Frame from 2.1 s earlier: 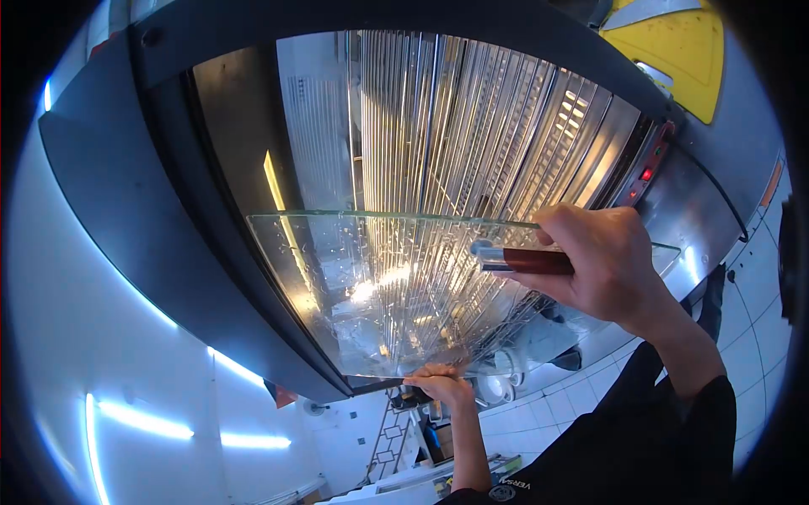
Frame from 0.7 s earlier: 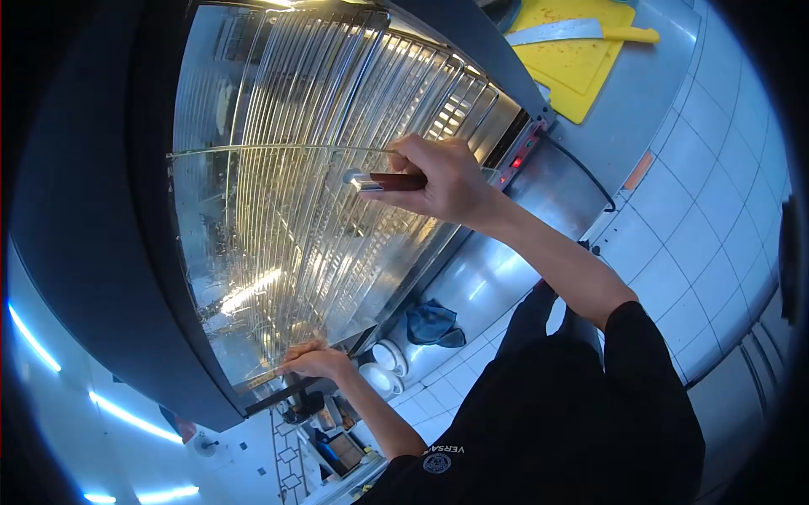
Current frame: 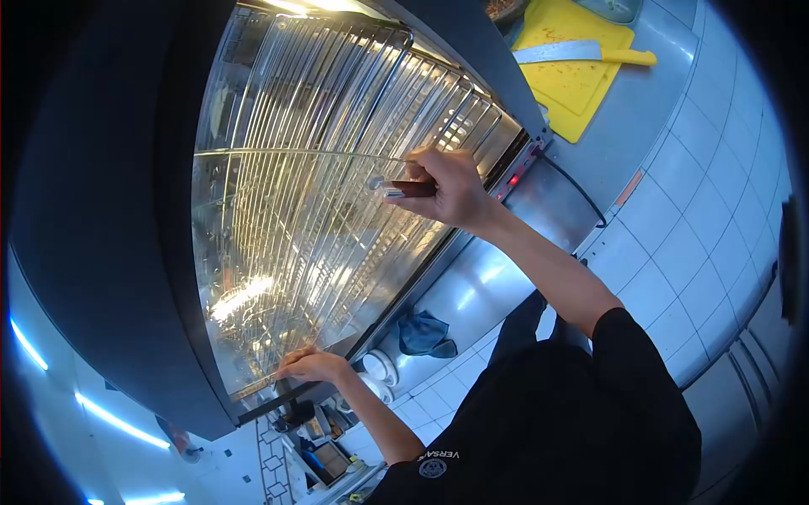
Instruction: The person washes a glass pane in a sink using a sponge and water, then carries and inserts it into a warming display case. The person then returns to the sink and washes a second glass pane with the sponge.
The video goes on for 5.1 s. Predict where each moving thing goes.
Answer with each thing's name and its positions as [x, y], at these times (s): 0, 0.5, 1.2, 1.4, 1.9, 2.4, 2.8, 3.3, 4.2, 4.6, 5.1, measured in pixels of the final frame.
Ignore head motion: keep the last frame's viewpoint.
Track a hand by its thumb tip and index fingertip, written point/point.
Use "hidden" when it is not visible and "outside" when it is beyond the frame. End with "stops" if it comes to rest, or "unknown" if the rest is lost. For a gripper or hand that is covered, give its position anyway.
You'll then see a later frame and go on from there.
glass pane with brown handle: [316, 252] [372, 232] [378, 216] [362, 223] [362, 223] [362, 223] [362, 223] hidden hidden hidden hidden
glass pane with brown handle: hidden hidden hidden hidden hidden hidden hidden hidden [458, 305] [464, 374] [452, 456]
blue cloth: [426, 336] [426, 336] [426, 336] [426, 336] [418, 325] [410, 410] [408, 355] [414, 358] stops
left hand: [271, 378]/[297, 364] [296, 361]/[294, 352] [316, 348]/[303, 339] [350, 372]/[336, 368] [404, 441]/[401, 430] [392, 430]/[376, 415] [432, 420]/[433, 415] [513, 399]/[504, 401] [510, 353]/[513, 352] [485, 419]/[487, 419] [458, 457]/[468, 451]
right hand: [384, 204]/[406, 170] [427, 161]/[485, 101] [454, 109]/[479, 59] [475, 176]/[509, 142] [427, 360]/[412, 342] [388, 421]/[393, 411] [406, 386]/[403, 375] [491, 275]/[495, 269] [447, 297]/[447, 294] [461, 376]/[457, 364] [432, 464]/[432, 453]

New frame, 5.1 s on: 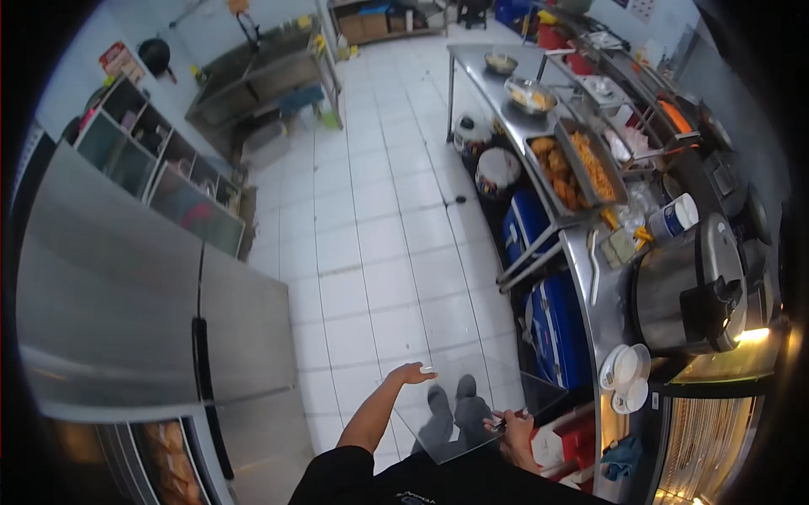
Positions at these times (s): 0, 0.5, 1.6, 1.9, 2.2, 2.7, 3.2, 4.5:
glass pane with brown handle: [465, 398] [395, 219] [255, 84] [250, 82] [252, 80] [254, 78] stops
left hand: [437, 375]/[419, 363] [337, 214]/[328, 239] [223, 87]/[218, 100] [221, 79]/[217, 90] [225, 74]/[221, 83] [229, 75]/[225, 83] [232, 79]/[229, 85] [250, 64]/[245, 64]
right hand: [502, 413]/[513, 409] [410, 161]/[420, 160] [274, 55]/[278, 57] [270, 56]/[273, 59] [271, 57]/[274, 60] [269, 56]/[271, 58] [271, 62]/[274, 63] [247, 38]/[251, 38]

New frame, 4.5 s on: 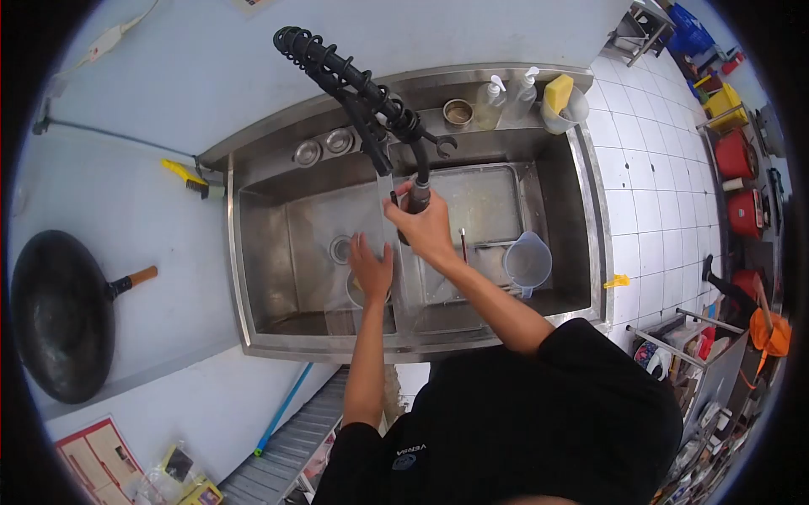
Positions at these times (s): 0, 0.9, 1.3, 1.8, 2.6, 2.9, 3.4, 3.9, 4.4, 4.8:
black faucet spray head: [416, 206] [397, 196] [421, 210] [422, 189] [431, 194] stops
yellow sponge: [557, 92] [557, 92] [557, 92] [557, 92] [559, 128] [416, 218] [384, 207] [348, 242] [349, 285] [331, 280]
left hand: [388, 246]/[362, 233] [428, 294]/[400, 274] [448, 285]/[421, 263] [388, 263]/[359, 254] [340, 299]/[322, 303] [340, 309]/[328, 314] [341, 315]/[325, 316] stops
right hand: [386, 204]/[401, 195] [368, 199]/[376, 191] [391, 220]/[402, 213] [416, 195]/[424, 171] [567, 122]/[567, 117] [420, 233]/[419, 219] [379, 221]/[382, 218] [355, 258]/[343, 244] [363, 297]/[343, 287] [337, 291]/[322, 278]

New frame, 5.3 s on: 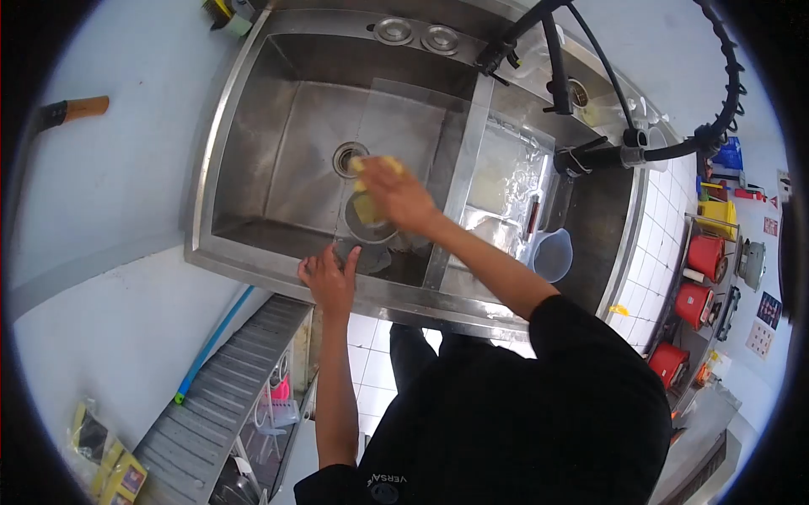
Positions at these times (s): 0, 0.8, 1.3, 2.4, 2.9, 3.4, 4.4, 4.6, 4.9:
glass pane with brown handle: [446, 196] [444, 197] [443, 198] [438, 194] [438, 196] [437, 196] [429, 189] stops
yellow sponge: [375, 173] [449, 200] [470, 222] [521, 275] [516, 290] [546, 244] [534, 225] [567, 248] [632, 410]
right hand: [380, 177]/[368, 156] [441, 222]/[439, 194] [463, 230]/[466, 202] [508, 288]/[523, 267] [515, 289]/[514, 283] [543, 241]/[540, 238] [538, 222]/[537, 222] [568, 247]/[574, 238] [609, 400]/[629, 369]

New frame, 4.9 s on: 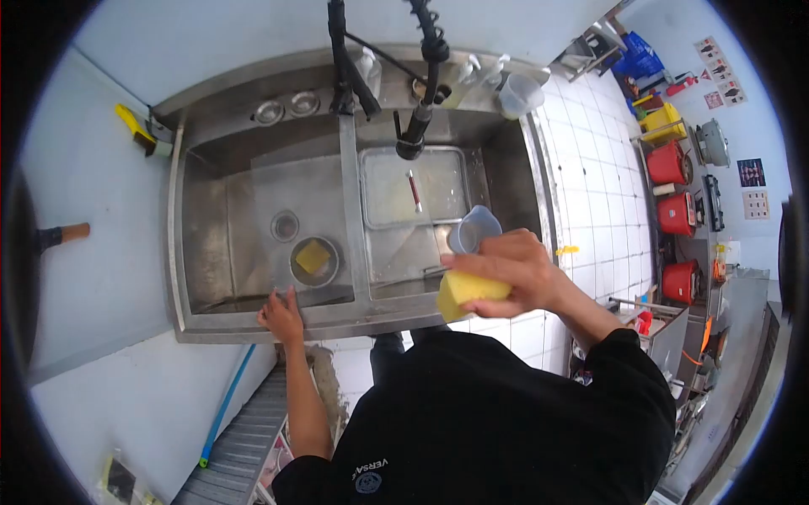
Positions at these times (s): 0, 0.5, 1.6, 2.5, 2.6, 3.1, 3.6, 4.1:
yellow sponge: [468, 294] [495, 446] [578, 489] [592, 483] [591, 487] [593, 481] [597, 486] [597, 463]
right hand: [464, 302]/[443, 260] [521, 436]/[494, 429] [610, 464]/[601, 462] [627, 457]/[618, 452] [626, 460]/[617, 456] [627, 450]/[619, 452] [628, 452]/[629, 462] [622, 443]/[622, 431]

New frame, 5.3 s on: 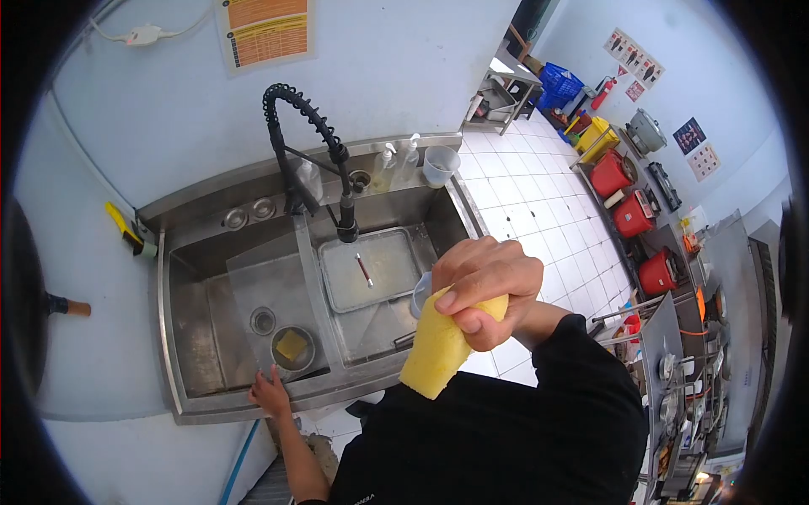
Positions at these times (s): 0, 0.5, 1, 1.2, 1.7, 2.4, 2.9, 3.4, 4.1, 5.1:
yellow sponge: [441, 345] [368, 321] [371, 275] [434, 167] [436, 171] [399, 255] [304, 302] [278, 309] [284, 326] [266, 311]
left hand: [273, 369]/[261, 373] [272, 362]/[253, 363] [272, 338]/[249, 350] [272, 338]/[252, 349] [273, 338]/[252, 348] [271, 343]/[253, 354] [261, 348]/[259, 357] stops
right hand: [451, 319]/[432, 303] [366, 321]/[363, 307] [370, 284]/[364, 274] [428, 166]/[441, 159] [434, 173]/[436, 169] [403, 247]/[400, 244] [316, 310]/[311, 308] [292, 321]/[286, 320] [295, 332]/[285, 327] [280, 316]/[272, 313]

